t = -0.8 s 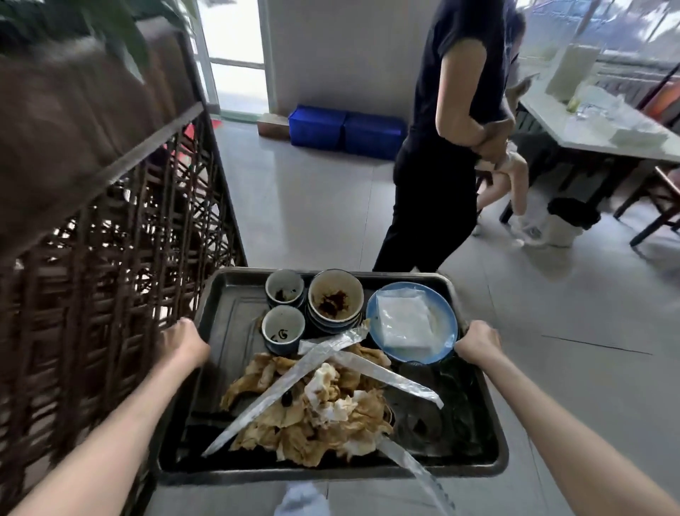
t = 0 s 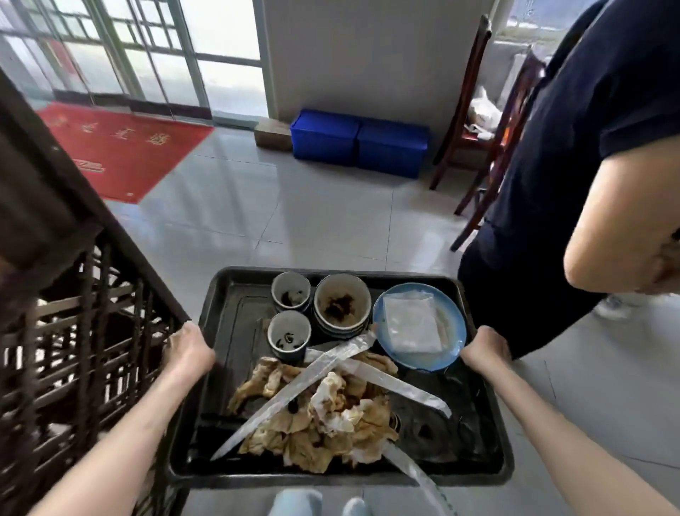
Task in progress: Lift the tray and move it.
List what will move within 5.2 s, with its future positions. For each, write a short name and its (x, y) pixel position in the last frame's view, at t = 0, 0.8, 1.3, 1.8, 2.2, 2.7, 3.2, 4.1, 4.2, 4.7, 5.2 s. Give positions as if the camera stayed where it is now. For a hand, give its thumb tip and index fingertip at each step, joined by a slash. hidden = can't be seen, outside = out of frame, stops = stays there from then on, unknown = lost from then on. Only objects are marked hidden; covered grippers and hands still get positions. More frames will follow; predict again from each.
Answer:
metal tray of dirty dishes and napkins: (340, 369) (317, 204) (339, 138) (352, 103) (371, 84) (381, 79) (389, 97) (392, 129) stops
left hand: (207, 349)/(195, 342) (240, 181)/(236, 179) (278, 124)/(273, 122) (304, 91)/(301, 90) (329, 73)/(326, 72) (347, 69)/(344, 68) (358, 86)/(357, 86) (364, 121)/(363, 120) stops
right hand: (462, 348)/(475, 346) (397, 206)/(406, 206) (401, 138)/(405, 138) (404, 107)/(406, 103) (415, 86)/(421, 87) (420, 84)/(423, 81) (424, 103)/(426, 101) (421, 132)/(424, 133) stops

